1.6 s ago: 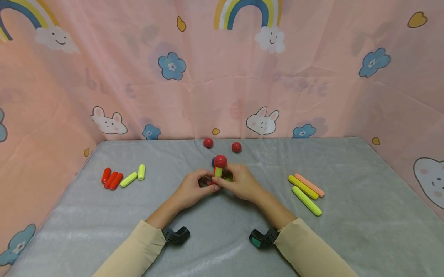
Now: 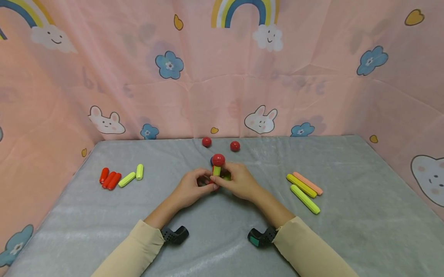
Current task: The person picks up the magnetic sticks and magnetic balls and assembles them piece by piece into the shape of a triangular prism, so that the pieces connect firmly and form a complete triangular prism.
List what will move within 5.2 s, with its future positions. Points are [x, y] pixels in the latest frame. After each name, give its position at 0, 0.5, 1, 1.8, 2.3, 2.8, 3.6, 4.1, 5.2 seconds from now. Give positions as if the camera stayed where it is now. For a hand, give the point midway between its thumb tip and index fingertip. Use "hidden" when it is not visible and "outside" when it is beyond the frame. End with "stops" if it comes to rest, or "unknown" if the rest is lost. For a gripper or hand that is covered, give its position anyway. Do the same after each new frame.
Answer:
magnetic stick-and-ball structure: [218, 171] [218, 171] [218, 171] [217, 171] [217, 171] [217, 173] [218, 175] [219, 176] [225, 178]
short lime magnetic stick: [139, 172] [139, 172] [139, 172] [139, 172] [139, 172] [139, 172] [140, 168] [140, 166] [187, 155]
left hand: [223, 181] [223, 181] [223, 181] [223, 181] [223, 181] [221, 182] [172, 160] [151, 164] [198, 155]
right hand: [220, 176] [220, 176] [220, 176] [220, 176] [219, 177] [218, 179] [219, 181] [221, 185] [243, 172]

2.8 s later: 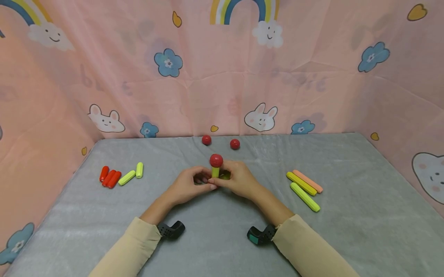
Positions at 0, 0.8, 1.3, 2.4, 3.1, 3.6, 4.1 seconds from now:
magnetic stick-and-ball structure: [216, 172] [217, 173] [219, 175] [225, 177] [221, 181] [220, 183] [221, 190]
short lime magnetic stick: [139, 170] [140, 167] [140, 165] [187, 153] [193, 165] [201, 162] [215, 172]
left hand: [221, 181] [172, 158] [151, 162] [198, 154] [203, 160] [212, 161] [223, 167]
right hand: [218, 178] [219, 180] [221, 183] [243, 170] [237, 175] [233, 172] [222, 173]

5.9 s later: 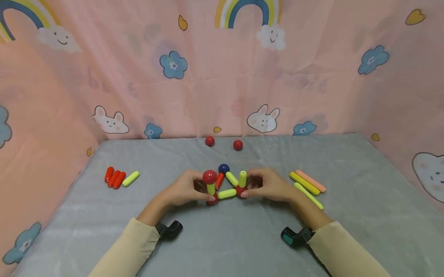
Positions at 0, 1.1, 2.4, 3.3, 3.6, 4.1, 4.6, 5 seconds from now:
red magnetic ball: [238, 145] [246, 158] [244, 167] stops
long lime magnetic stick: [309, 196] [309, 196] [306, 198] [220, 182] [217, 183] [219, 182] stops
right hand: [249, 186] [246, 157] [298, 186] [228, 186] [224, 185] [227, 187] stops

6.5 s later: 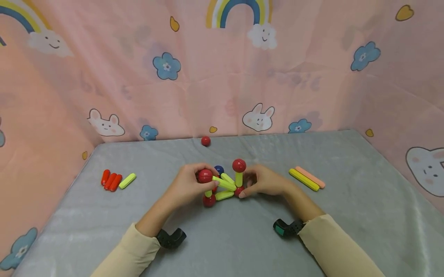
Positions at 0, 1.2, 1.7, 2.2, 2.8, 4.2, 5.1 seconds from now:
magnetic stick-and-ball structure: [223, 184] [217, 180] [214, 180] [213, 180] [212, 180] [213, 182] [203, 184]
short lime magnetic stick: [239, 178] [233, 179] [230, 179] [229, 178] [228, 179] [226, 181] [218, 190]
short lime magnetic stick: [128, 181] [128, 181] [128, 181] [128, 181] [142, 164] [210, 171] [200, 174]
red magnetic ball: [239, 165] [236, 167] [233, 167] [231, 168] [228, 170] [228, 170] [219, 179]
long lime magnetic stick: [224, 183] [217, 180] [214, 179] [213, 179] [212, 179] [214, 183] [203, 187]
left hand: [225, 178] [218, 173] [214, 171] [148, 162] [154, 164] [220, 172] [200, 177]
right hand: [244, 189] [236, 188] [232, 186] [231, 181] [230, 183] [229, 183] [218, 195]

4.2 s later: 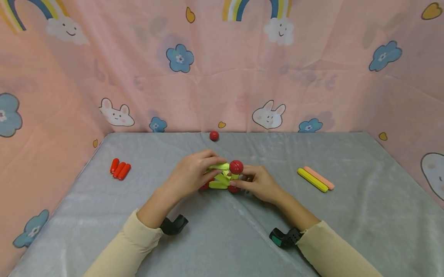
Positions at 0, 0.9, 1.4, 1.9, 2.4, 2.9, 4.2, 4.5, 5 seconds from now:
magnetic stick-and-ball structure: [221, 178] [212, 179] [211, 181] [217, 173] stops
short lime magnetic stick: [234, 177] [226, 186] [225, 189] [230, 178] [230, 178] [228, 185] stops
short lime magnetic stick: [220, 166] [210, 169] [208, 173] [214, 161] stops
red magnetic ball: [237, 167] [228, 175] [225, 179] [230, 167] [232, 167] [227, 175] [225, 177] stops
long lime magnetic stick: [222, 178] [212, 182] [210, 183] [217, 175] [217, 174] [216, 176] [216, 175] [216, 175] hidden
left hand: [230, 168] [210, 172] [208, 175] [216, 161] [216, 160] [217, 159] [218, 164] stops
right hand: [237, 180] [226, 191] [224, 192] [230, 186] [229, 186] [227, 184] [222, 169] [225, 166] [226, 167]

